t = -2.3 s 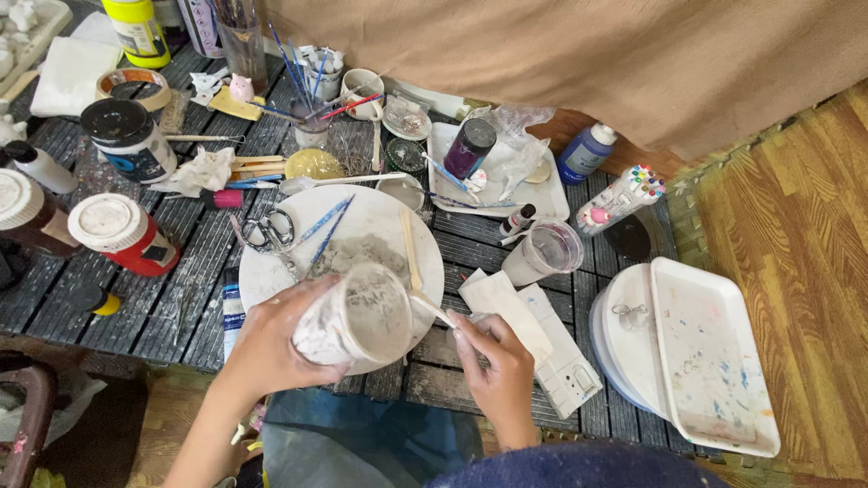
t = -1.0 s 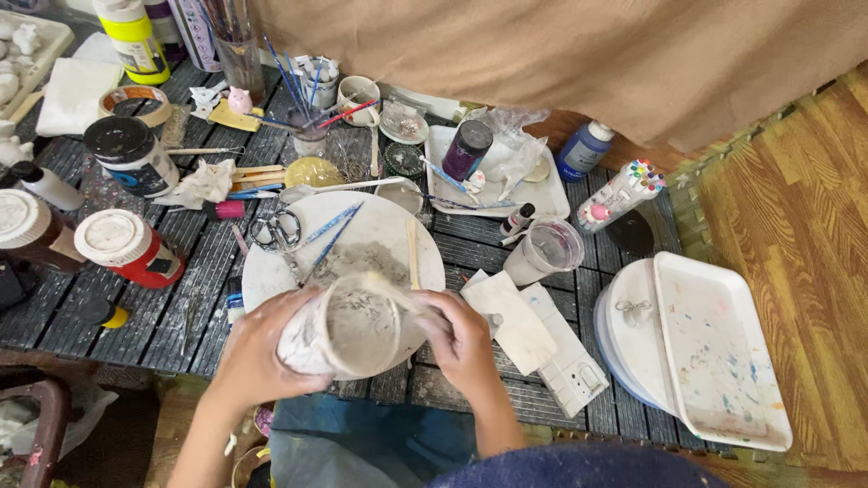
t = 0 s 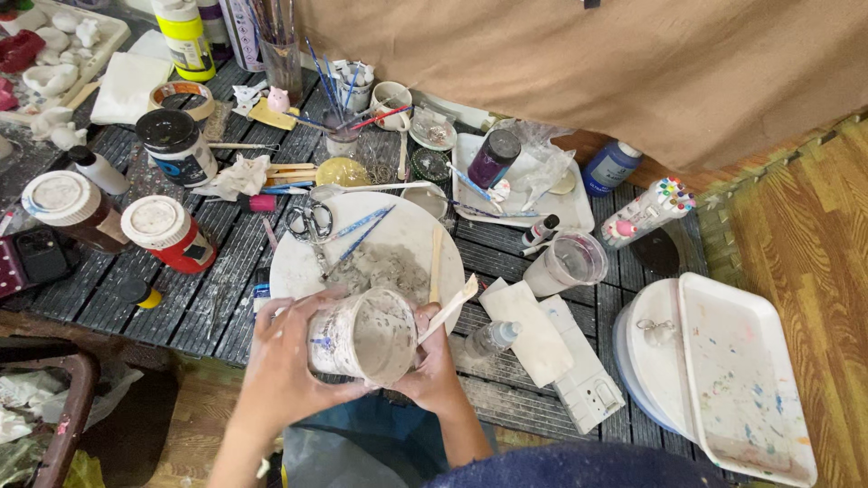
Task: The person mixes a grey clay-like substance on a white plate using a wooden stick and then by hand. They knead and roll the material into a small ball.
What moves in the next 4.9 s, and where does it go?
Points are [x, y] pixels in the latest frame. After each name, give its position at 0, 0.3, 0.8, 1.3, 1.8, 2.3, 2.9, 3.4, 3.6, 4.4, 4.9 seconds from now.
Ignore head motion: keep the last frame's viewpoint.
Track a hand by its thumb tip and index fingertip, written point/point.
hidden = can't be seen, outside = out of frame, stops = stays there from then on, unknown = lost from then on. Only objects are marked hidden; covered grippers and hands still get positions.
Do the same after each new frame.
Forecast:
clay-stained plastic cup: [361, 336] [371, 332] [376, 328] [361, 325] [377, 335] [378, 340] [373, 334] [369, 333] [370, 335] [361, 328] [361, 326]
pale wide-tipped sculpting stick: [446, 310] [456, 310] [462, 316] [458, 328] [473, 316] [485, 305] [473, 276] [464, 281] [466, 277] [452, 284] [445, 286]
left hand: [368, 385]/[332, 298] [371, 369]/[348, 298] [377, 360]/[349, 304] [378, 345]/[337, 311] [399, 381]/[359, 326] [395, 385]/[388, 294] [373, 336]/[375, 295] [388, 339]/[386, 292] [378, 338]/[374, 298] [379, 339]/[365, 284] [390, 382]/[365, 283]
right hand: [369, 378]/[406, 316] [380, 379]/[425, 314] [390, 378]/[427, 320] [390, 366]/[429, 325] [407, 374]/[437, 318] [438, 333]/[459, 325] [419, 300]/[438, 301] [414, 297]/[430, 304] [412, 299]/[430, 303] [406, 308]/[420, 315] [400, 311]/[421, 316]

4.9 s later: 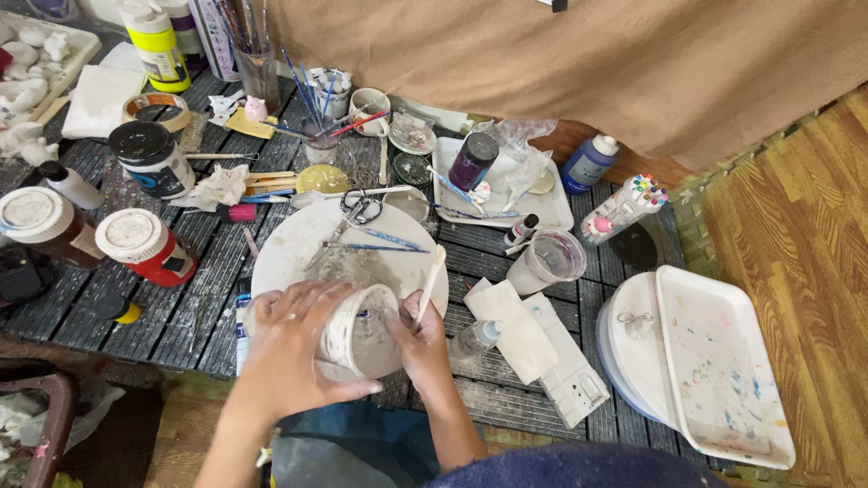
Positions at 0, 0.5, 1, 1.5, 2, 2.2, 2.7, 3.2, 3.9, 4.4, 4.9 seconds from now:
clay-stained plastic cup: [345, 331] [341, 338] [331, 355] [290, 293] [310, 246] [312, 243] [311, 235] [305, 228] [297, 234] [328, 256] [333, 256]
pale wide-tipped sculpting stick: [429, 287] [402, 283] [384, 292] [438, 289] [431, 296] [427, 296] [425, 300] [411, 299] [427, 296] [395, 258] [396, 258]
left hand: [374, 385]/[346, 287] [353, 369]/[333, 297] [341, 367]/[313, 308] [274, 314]/[253, 258] [292, 265]/[337, 235] [298, 264]/[344, 240] [294, 247]/[338, 224] [284, 240]/[313, 211] [286, 243]/[306, 220] [284, 259]/[231, 188] [348, 260]/[314, 235]
right hand: [384, 315]/[406, 319] [365, 323]/[373, 300] [361, 330]/[360, 319] [429, 298]/[407, 309] [426, 309]/[411, 320] [423, 310]/[410, 323] [423, 312]/[410, 328] [413, 319]/[399, 321] [395, 311]/[395, 308] [337, 311]/[370, 245] [339, 311]/[369, 246]

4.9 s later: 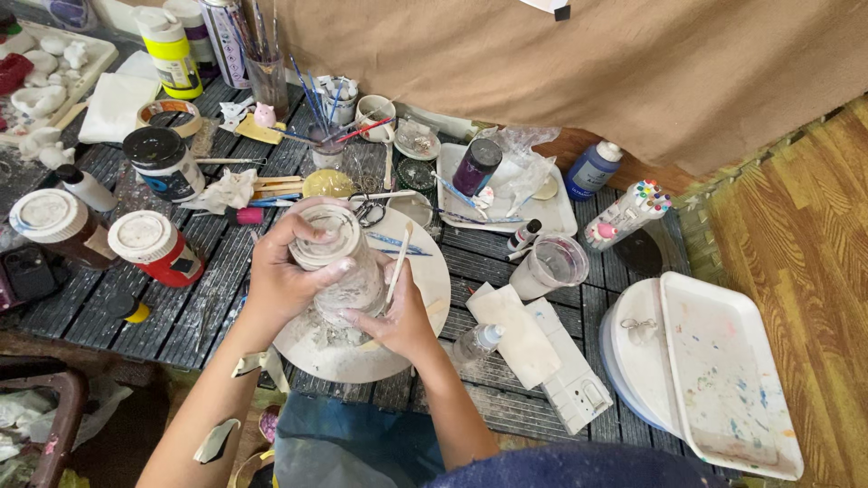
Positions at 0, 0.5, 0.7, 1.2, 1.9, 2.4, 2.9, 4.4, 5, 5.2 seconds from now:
clay-stained plastic cup: [336, 260] [339, 259] [328, 255] [248, 258] [173, 291] [134, 337] [196, 308] stops
pale wide-tipped sculpting stick: [399, 263] [400, 263] [410, 273] [458, 304] [425, 321] [451, 273] [394, 229] [602, 208] [603, 246] [550, 231]
flat wooden stick: [388, 335] [388, 335] [388, 335] [388, 335] [388, 335] [428, 299] [383, 246] [595, 208] [596, 242] [542, 234]
thin blue paintbrush: [400, 252] [400, 252] [400, 252] [400, 252] [400, 252] [400, 252] [358, 250] [571, 203] [583, 257] [577, 255]
crumbly grey clay: [336, 328] [336, 328] [336, 328] [336, 328] [336, 328] [336, 328] [336, 328] [381, 283] [383, 276] [379, 275]
left hand: [351, 264]/[318, 240] [354, 264]/[320, 218] [325, 247]/[291, 222] [158, 217]/[164, 208] [124, 335]/[187, 306] [137, 392]/[171, 337] [229, 343]/[173, 316] [365, 333]/[366, 291] stops
right hand: [342, 315]/[372, 251] [343, 314]/[372, 252] [363, 297]/[389, 265] [425, 307]/[429, 298] [411, 330]/[421, 311] [419, 298]/[435, 279] [401, 254]/[409, 238] [627, 232]/[626, 215] [622, 268]/[628, 253] [552, 257]/[566, 242]

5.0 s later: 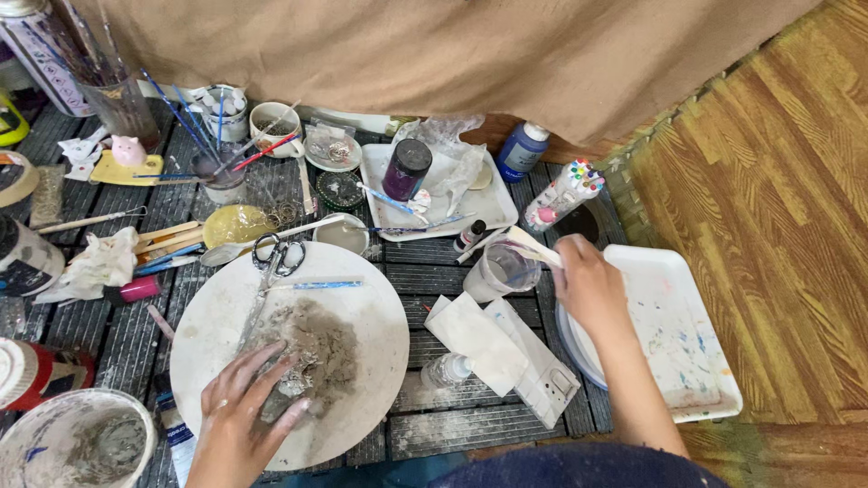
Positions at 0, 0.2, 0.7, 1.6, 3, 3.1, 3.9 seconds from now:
pale wide-tipped sculpting stick: [537, 247] [482, 237] [366, 232] [329, 323] [331, 319] [335, 337] [275, 367]
flat wooden stick: [532, 252] [477, 249] [368, 239] [343, 335] [316, 348] [306, 355] [304, 379]
thin blue paintbrush: [521, 267] [515, 264] [500, 258] stops
crumbly grey clay: [306, 361] [304, 361] [302, 359] [297, 370] [268, 396] stops
left hand: [304, 407]/[290, 360] [302, 409]/[286, 362] [302, 404]/[280, 353] [315, 352]/[305, 331] [324, 422]/[292, 387] [318, 429]/[282, 390] [285, 427]/[279, 399]
right hand: [559, 266]/[562, 252] [490, 264]/[501, 246] [373, 252]/[379, 245] [344, 351]/[345, 343] [324, 357]/[308, 337] [318, 364]/[303, 347] [331, 403]/[308, 378]

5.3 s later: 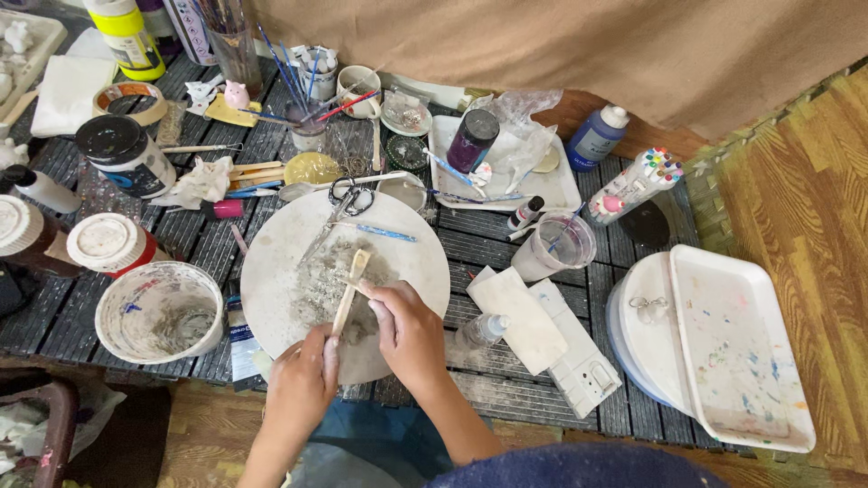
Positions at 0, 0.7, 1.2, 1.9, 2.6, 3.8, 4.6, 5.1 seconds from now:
flat wooden stick: [366, 289] [342, 325] [357, 290] [387, 286] [350, 300] [375, 275] [342, 329] [357, 289]
left hand: [336, 340]/[334, 330] [323, 328]/[324, 314] [333, 335]/[341, 351] [324, 342]/[328, 335] [329, 339]/[331, 334] [329, 351]/[326, 341] [327, 332]/[337, 336] [326, 342]/[330, 352]
right hand: [377, 296]/[371, 285] [361, 337]/[356, 323] [371, 307]/[373, 303] [386, 303]/[386, 296] [359, 309]/[366, 309] [382, 287]/[385, 285] [361, 343]/[360, 338] [367, 298]/[375, 302]

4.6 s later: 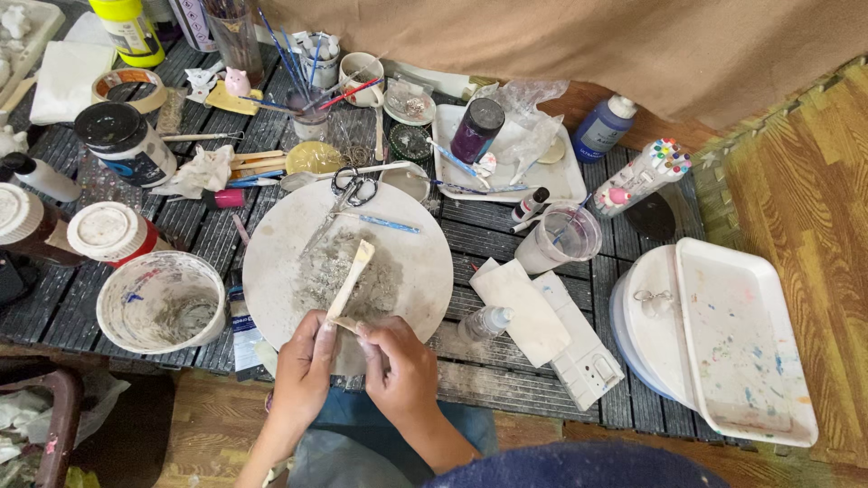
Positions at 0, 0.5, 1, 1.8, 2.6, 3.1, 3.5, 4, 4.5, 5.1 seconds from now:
pale wide-tipped sculpting stick: [347, 285] [338, 292] [335, 292] [340, 293] [330, 296] [347, 276] [369, 274] [355, 284] [359, 295] [347, 297]
flat wooden stick: [347, 324] [362, 284] [357, 313] [339, 309] [372, 301] [356, 302] [349, 313] [352, 306] stops
left hand: [331, 326]/[341, 330] [331, 336]/[335, 347] [328, 338]/[324, 327] [326, 337]/[323, 327] [324, 342]/[321, 322] [339, 337]/[334, 312] [336, 329]/[335, 297] [325, 318]/[326, 295] [333, 322]/[331, 307] [320, 323]/[320, 311]
right hand: [366, 338]/[365, 333] [372, 294]/[380, 297] [367, 317]/[367, 311] [355, 317]/[358, 314] [372, 309]/[375, 307] [365, 310]/[371, 311] [363, 327]/[371, 327] [365, 316]/[372, 315] [362, 318]/[370, 316] [367, 319]/[376, 321]

